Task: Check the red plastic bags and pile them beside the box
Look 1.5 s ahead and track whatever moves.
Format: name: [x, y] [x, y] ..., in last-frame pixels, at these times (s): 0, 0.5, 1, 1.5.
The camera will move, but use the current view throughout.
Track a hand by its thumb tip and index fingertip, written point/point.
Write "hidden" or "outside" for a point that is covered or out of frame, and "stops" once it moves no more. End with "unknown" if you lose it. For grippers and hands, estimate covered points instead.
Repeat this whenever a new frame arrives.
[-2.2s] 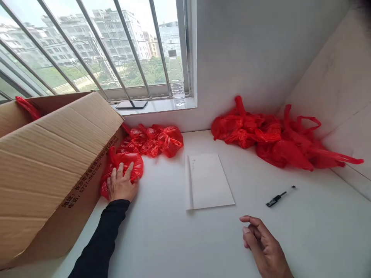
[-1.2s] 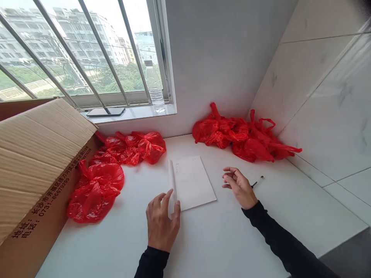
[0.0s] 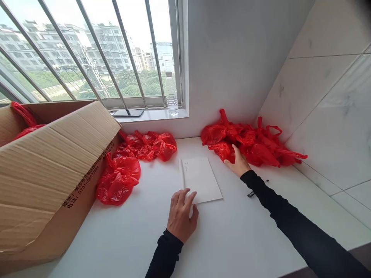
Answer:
red plastic bag: [224, 151] [231, 163] [239, 259] [220, 245]
left hand: [191, 204]/[197, 193] [195, 207]/[203, 198] [230, 249]/[231, 229] [215, 242]/[218, 230]
right hand: [227, 154]/[230, 147] [241, 153]/[239, 155] [244, 213]/[239, 221] [235, 233]/[225, 215]

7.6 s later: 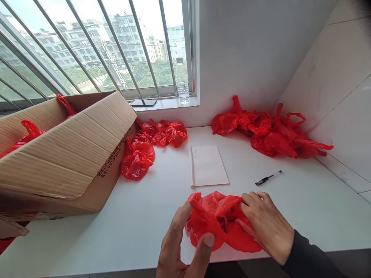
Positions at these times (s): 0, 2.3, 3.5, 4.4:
red plastic bag: [217, 222] [219, 242] [218, 248] [213, 229]
left hand: [209, 231]/[191, 202] [201, 215]/[214, 210] [214, 242]/[222, 223] [183, 245]/[190, 218]
right hand: [244, 211]/[240, 217] [232, 229]/[226, 224] [219, 224]/[209, 228] [243, 192]/[238, 191]

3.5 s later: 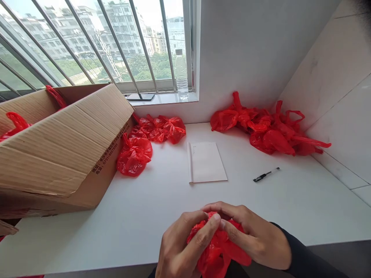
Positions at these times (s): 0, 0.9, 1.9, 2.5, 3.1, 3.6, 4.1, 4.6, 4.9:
red plastic bag: [217, 246] [211, 225] [211, 222] [160, 149] [157, 147] stops
red plastic bag: [224, 120] [224, 120] [224, 120] [224, 120] [224, 120] [224, 120] [221, 119] [228, 149] [224, 168]
left hand: [213, 239]/[222, 220] [181, 242]/[188, 215] [196, 222]/[200, 219] [162, 154]/[159, 141] [163, 150]/[158, 140] [190, 166]/[191, 158] [190, 169]/[192, 160] [189, 164]/[189, 156] [189, 164]/[187, 156]
right hand: [218, 222]/[208, 225] [242, 189]/[237, 188] [228, 210]/[221, 193] [222, 209]/[217, 201] [212, 189]/[209, 174] [222, 161]/[220, 154] [223, 122]/[226, 119] [223, 161]/[223, 155] [222, 191]/[212, 187]

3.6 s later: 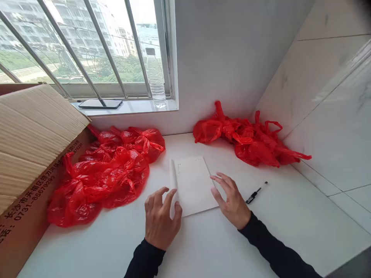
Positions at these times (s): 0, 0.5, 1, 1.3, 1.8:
red plastic bag: [207, 130] [206, 132] [219, 172] [217, 200] [225, 245]
left hand: [173, 201]/[174, 189] [174, 202]/[176, 189] [172, 196]/[172, 183] [171, 197]/[169, 185] [210, 262]/[209, 234]
right hand: [213, 188]/[210, 178] [209, 137]/[212, 132] [216, 193]/[215, 184] [220, 240]/[206, 239] outside

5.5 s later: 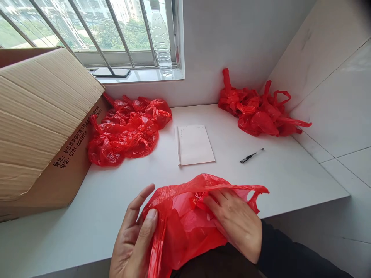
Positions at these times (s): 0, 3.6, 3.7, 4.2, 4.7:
red plastic bag: [191, 219] [194, 217] [196, 213] [201, 221] [209, 239]
left hand: [166, 209]/[151, 189] [152, 199]/[152, 182] [140, 212]/[144, 183] [172, 232]/[170, 221] [156, 224]/[152, 216]

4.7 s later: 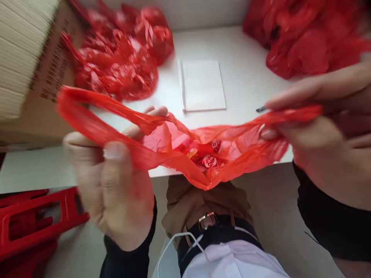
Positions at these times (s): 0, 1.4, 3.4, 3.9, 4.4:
red plastic bag: [203, 154] [108, 139] [179, 161] [183, 143] [183, 120]
left hand: [127, 130]/[126, 127] [228, 129]/[218, 125] [99, 175]/[111, 152] [51, 191]/[79, 169] unknown

